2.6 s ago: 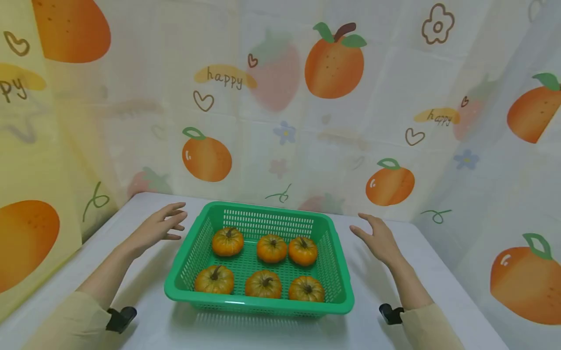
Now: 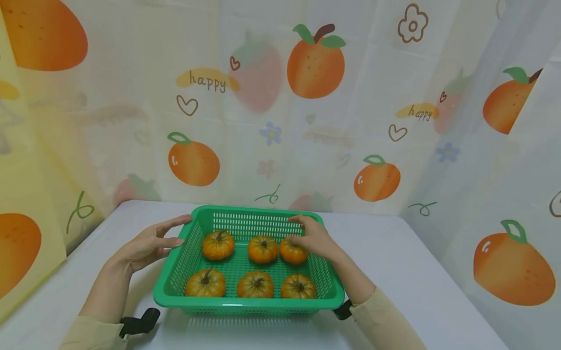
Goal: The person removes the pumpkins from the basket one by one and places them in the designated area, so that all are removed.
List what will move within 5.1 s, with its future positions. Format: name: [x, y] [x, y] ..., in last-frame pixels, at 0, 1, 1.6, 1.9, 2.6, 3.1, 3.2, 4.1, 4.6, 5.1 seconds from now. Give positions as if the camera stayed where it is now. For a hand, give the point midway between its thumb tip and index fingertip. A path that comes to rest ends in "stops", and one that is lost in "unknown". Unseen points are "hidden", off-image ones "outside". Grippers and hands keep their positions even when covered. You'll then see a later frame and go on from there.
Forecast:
small orange pumpkin: [293, 252] [293, 252] [288, 251] [288, 251] [287, 248] [287, 241] [287, 239] [292, 223] [306, 209] [325, 207]
right hand: [281, 228] [283, 245] [283, 249] [282, 250] [280, 247] [278, 238] [279, 236] [282, 219] [300, 205] [321, 204]

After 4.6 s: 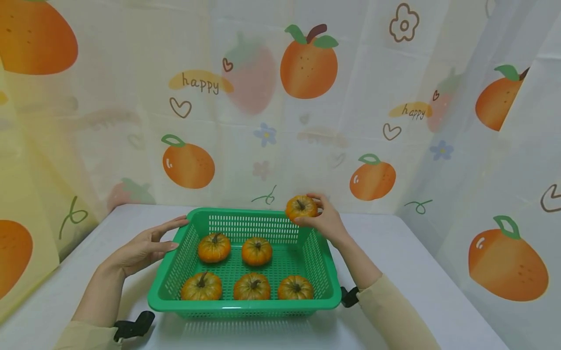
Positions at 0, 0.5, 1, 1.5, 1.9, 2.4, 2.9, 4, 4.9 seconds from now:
small orange pumpkin: [302, 209] [321, 207] [336, 217] [342, 227] [341, 234] stops
right hand: [296, 206] [317, 204] [331, 213] [337, 224] [338, 229] [336, 231] [336, 230] [335, 197] [302, 170]

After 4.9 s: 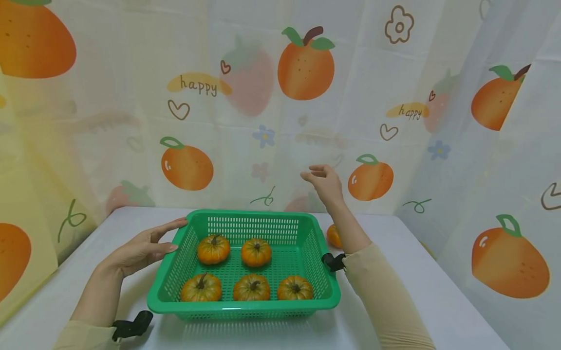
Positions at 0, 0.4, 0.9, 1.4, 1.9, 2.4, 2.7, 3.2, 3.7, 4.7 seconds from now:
small orange pumpkin: [256, 253] [256, 253] [256, 253] [256, 253] [256, 253] [255, 253] [255, 253] [255, 253] [254, 252] [270, 232]
right hand: [300, 171] [275, 188] [252, 214] [248, 232] [246, 244] [246, 247] [248, 250] [249, 251] [249, 249] [265, 230]

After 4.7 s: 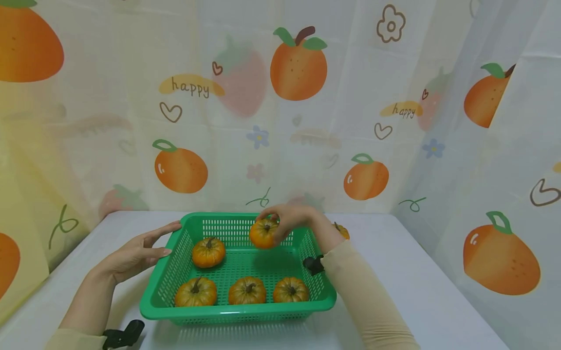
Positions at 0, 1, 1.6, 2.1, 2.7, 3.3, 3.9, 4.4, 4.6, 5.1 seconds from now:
small orange pumpkin: [265, 233] [295, 214] [319, 208] [339, 210] [355, 216] [362, 227] [363, 234] stops
right hand: [260, 231] [289, 212] [314, 207] [334, 208] [350, 214] [358, 225] [361, 231] stops

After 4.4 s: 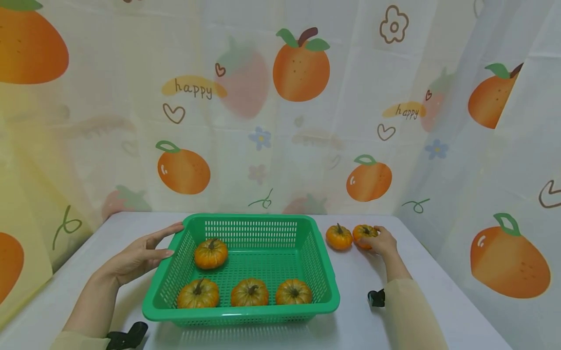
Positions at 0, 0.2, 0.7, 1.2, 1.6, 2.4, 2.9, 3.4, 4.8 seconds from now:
right hand: [363, 233] [363, 233] [365, 233] [368, 223] [362, 208] [342, 190] [318, 185] [291, 185] [218, 217]

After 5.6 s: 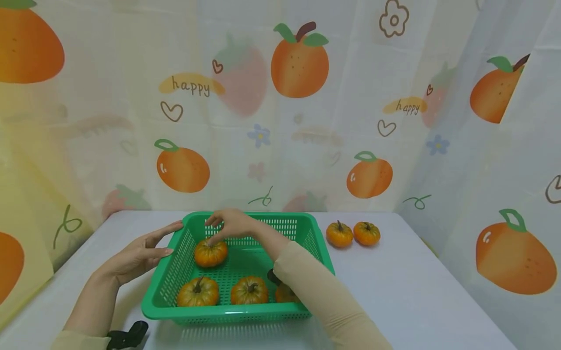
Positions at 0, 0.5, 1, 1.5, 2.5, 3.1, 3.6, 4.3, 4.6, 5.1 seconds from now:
small orange pumpkin: [210, 253] [210, 253] [210, 253] [210, 256] [217, 243] [233, 224] [247, 211] [267, 203] [279, 200] [304, 198]
right hand: [202, 234] [203, 243] [205, 247] [207, 252] [213, 240] [228, 221] [243, 210] [263, 201] [274, 198] [298, 195]

